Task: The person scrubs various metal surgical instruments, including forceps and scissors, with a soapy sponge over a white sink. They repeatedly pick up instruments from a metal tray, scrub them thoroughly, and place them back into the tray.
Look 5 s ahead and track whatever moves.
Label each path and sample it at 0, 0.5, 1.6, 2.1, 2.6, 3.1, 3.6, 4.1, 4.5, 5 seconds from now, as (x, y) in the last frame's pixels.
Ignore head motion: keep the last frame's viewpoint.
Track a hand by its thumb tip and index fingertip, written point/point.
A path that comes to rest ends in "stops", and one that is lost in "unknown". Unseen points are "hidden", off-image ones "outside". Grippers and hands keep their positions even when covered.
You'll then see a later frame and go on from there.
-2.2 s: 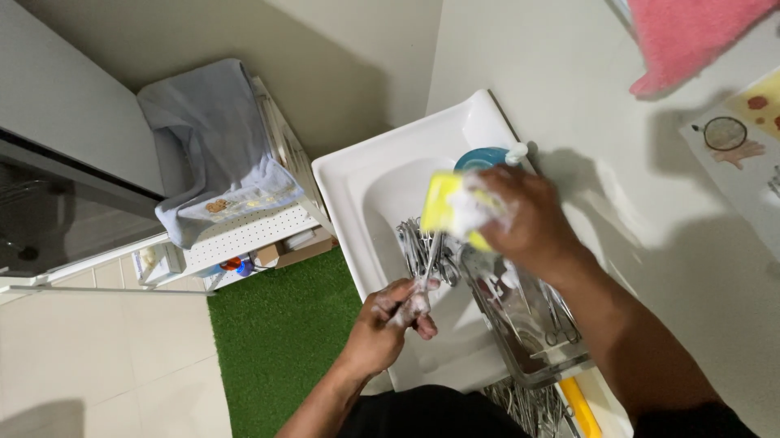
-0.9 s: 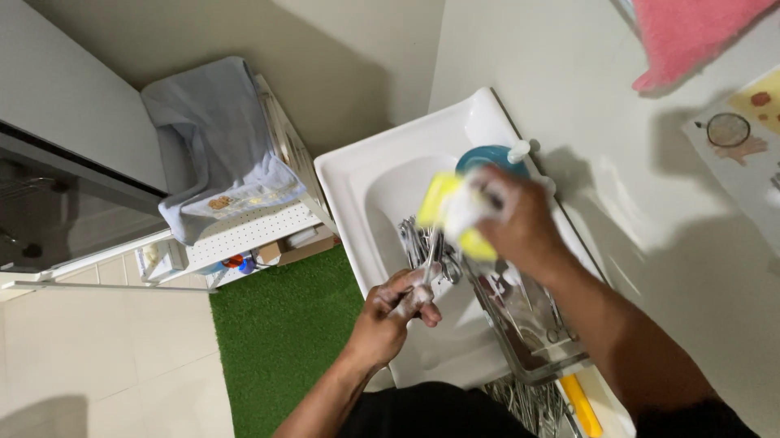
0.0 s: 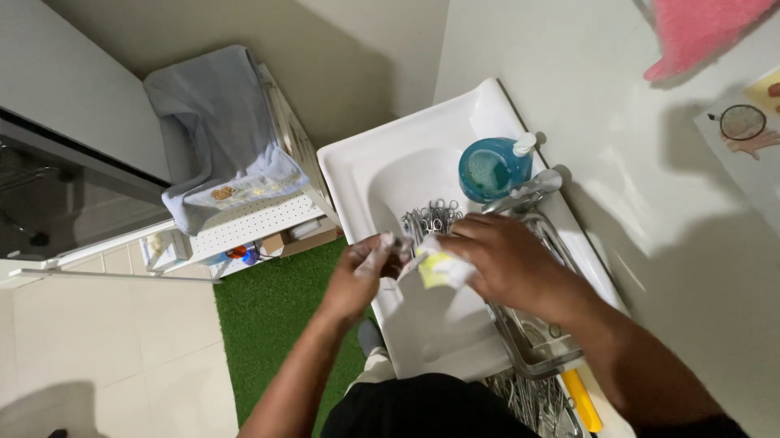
yellow and green sponge: (441, 268) (459, 257) (442, 251) (443, 266) (444, 267) (446, 281) (438, 284) (461, 212) (449, 210) (473, 222)
thin metal dental probe: (405, 268) (419, 254) (429, 278) (432, 246) (435, 244) (432, 247) (429, 247) (425, 255) (428, 266) (443, 267)
left hand: (387, 242)/(403, 250) (410, 269)/(423, 270) (419, 301)/(435, 288) (433, 301)/(435, 292) (437, 303)/(438, 290) (433, 304)/(436, 281) (429, 302)/(431, 283) (424, 299)/(429, 277) (430, 297)/(433, 279) (434, 311)/(443, 294)
right hand: (468, 280)/(434, 239) (471, 259)/(442, 229) (462, 294)/(432, 254) (480, 313)/(442, 280) (482, 311)/(445, 279) (479, 317)/(434, 278) (465, 314)/(427, 274) (475, 250)/(460, 189) (474, 252)/(443, 210) (550, 228)/(484, 194)

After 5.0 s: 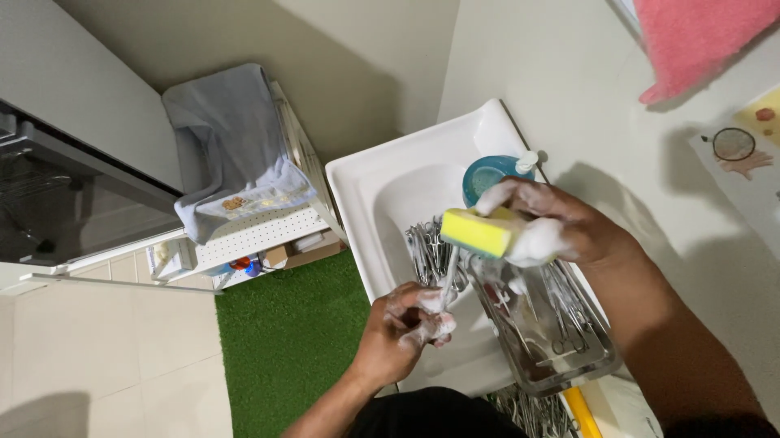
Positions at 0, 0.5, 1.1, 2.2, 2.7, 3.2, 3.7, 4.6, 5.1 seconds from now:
yellow and green sponge: (479, 232) (504, 251) (476, 244) (512, 257) (522, 282) (580, 266) (515, 276) (547, 272) (612, 293)
thin metal dental probe: (448, 277) (435, 265) (445, 282) (455, 294) (455, 304) (445, 291) (443, 277) (432, 272) hidden
left hand: (439, 321)/(448, 304) (437, 309)/(435, 297) (441, 319)/(445, 301) (444, 319)/(443, 315) (444, 326)/(446, 321) (432, 309)/(436, 307) (439, 309)/(437, 300) (424, 274)/(424, 270) (443, 263)/(436, 251)
right hand: (553, 239)/(489, 205) (497, 294)/(466, 228) (533, 271)/(479, 229) (494, 280)/(487, 222) (519, 300)/(495, 247) (527, 284)/(571, 253) (525, 280)/(530, 227) (560, 280)/(562, 249) (629, 294)/(613, 277)

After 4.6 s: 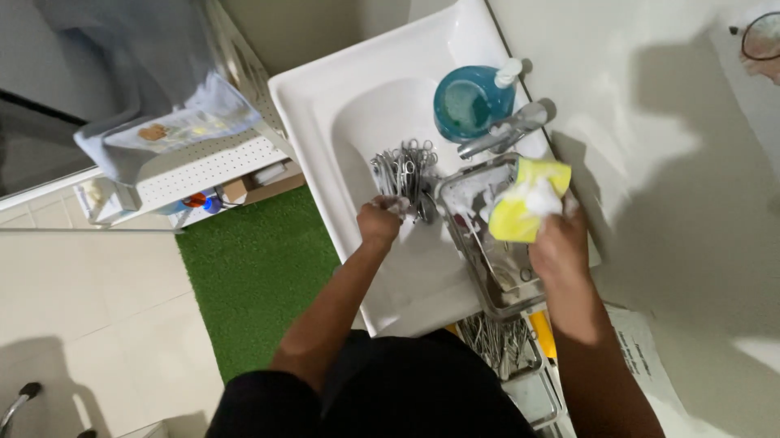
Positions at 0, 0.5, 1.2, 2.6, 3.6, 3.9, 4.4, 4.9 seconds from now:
yellow and green sponge: (529, 201) (597, 221) (552, 224) (413, 194) (414, 165) (450, 188) (426, 209) (440, 158)
long metal instrument with straight handle: hidden hidden hidden (386, 215) (374, 208) (348, 192) (361, 201) (403, 205)
left hand: (396, 205)/(396, 200) (417, 192)/(410, 178) (495, 217)/(478, 204) (382, 223)/(386, 218) (369, 227)/(375, 221) (358, 216)/(366, 199) (358, 215)/(369, 208) (376, 242)/(392, 233)
right hand: (543, 209)/(548, 174) (616, 222)/(601, 203) (553, 236)/(562, 217) (416, 177)/(428, 126) (411, 196)/(423, 149) (452, 181)/(442, 159) (439, 204)/(433, 148) (450, 166)/(425, 128)

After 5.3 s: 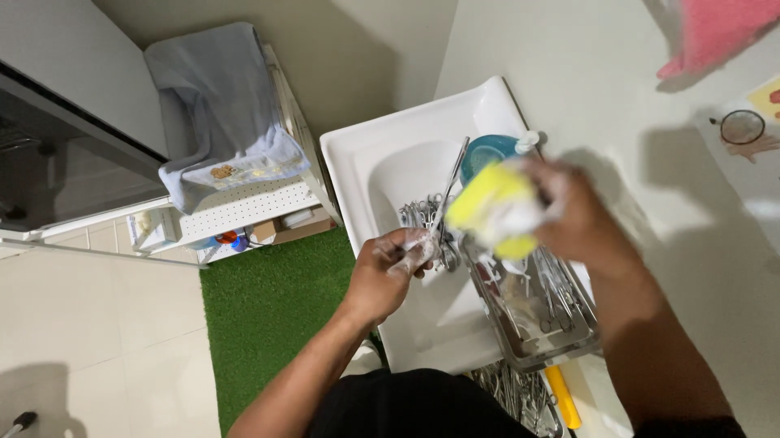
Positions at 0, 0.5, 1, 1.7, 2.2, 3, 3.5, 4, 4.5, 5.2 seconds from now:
yellow and green sponge: (496, 209) (520, 134) (534, 170) (456, 233) (459, 231) (471, 210) (513, 173) (472, 206) (497, 188) (461, 225)
long metal instrument with straight handle: (447, 192) (463, 212) (428, 191) (458, 189) (461, 187) (470, 208) (476, 211) (480, 206) (482, 208) (486, 184)
left hand: (421, 251)/(430, 237) (425, 263)/(434, 251) (424, 249)/(436, 246) (428, 259)/(438, 251) (426, 262)/(435, 248) (436, 262)/(444, 261) (436, 259)/(434, 263) (443, 255)/(442, 266) (443, 254)/(437, 269) (437, 255)/(443, 264)
right hand: (507, 201)/(500, 165) (511, 145)/(543, 110) (534, 166)/(568, 148) (458, 222)/(478, 181) (461, 219)/(484, 173) (500, 226)/(495, 178) (537, 204)/(526, 168) (520, 217)/(506, 194) (535, 212)/(517, 192) (488, 257)/(492, 253)

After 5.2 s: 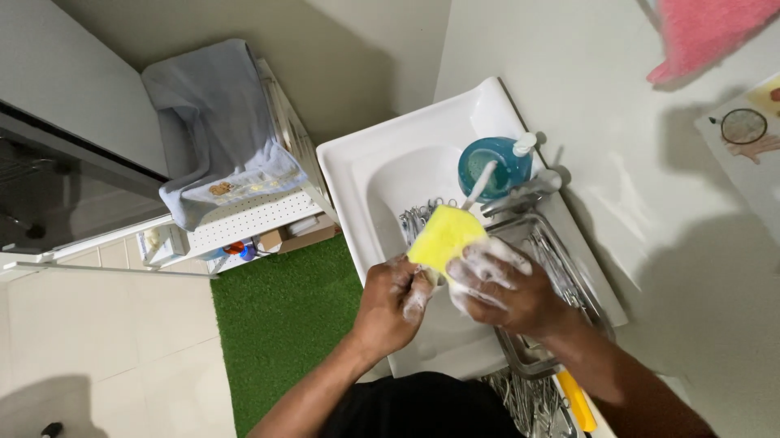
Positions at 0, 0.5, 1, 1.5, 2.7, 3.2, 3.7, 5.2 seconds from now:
yellow and green sponge: (448, 242) (475, 196) (492, 230) (450, 253) (459, 190) (480, 183) (456, 220) (597, 264)
long metal instrument with straight handle: (470, 201) (438, 245) (451, 251) (423, 224) (435, 238) (435, 232) (422, 248) hidden
left hand: (424, 275)/(431, 284) (417, 281)/(425, 288) (410, 264)/(414, 260) (413, 232)/(420, 230) (424, 265)/(437, 243) (416, 270)/(428, 246) (420, 265)/(431, 245) (503, 285)/(501, 278)
right hand: (477, 274)/(480, 270) (512, 219)/(503, 207) (522, 229)/(498, 217) (434, 269)/(435, 241) (483, 210)/(465, 197) (489, 224)/(474, 210) (490, 209)/(477, 194) (602, 294)/(610, 253)

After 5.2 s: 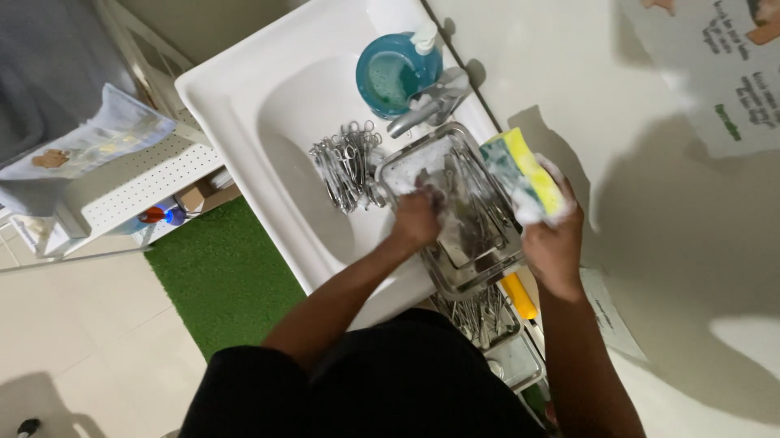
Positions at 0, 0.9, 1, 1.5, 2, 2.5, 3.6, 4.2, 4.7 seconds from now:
yellow and green sponge: (522, 175) (524, 170) (520, 168) (428, 138) (304, 208) (312, 213) (307, 203) (307, 211) (304, 233)
metal dental pick with curved tip: hidden hidden (449, 214) (326, 172) (285, 155) (310, 157) (308, 180) (299, 185) (311, 181)
left hand: (441, 210)/(439, 202) (468, 219)/(463, 202) (457, 218)/(458, 204) (334, 228)/(338, 197) (299, 222)/(310, 193) (307, 230)/(318, 200) (310, 244)/(316, 224) (315, 253)/(317, 227) (317, 254)/(315, 234)
right hand: (530, 209)/(535, 160) (527, 195)/(535, 152) (523, 193)/(531, 150) (445, 174)/(446, 115) (317, 249)/(312, 188) (344, 229)/(285, 209) (340, 217)/(289, 188) (345, 229)/(289, 220) (344, 243)/(281, 216)

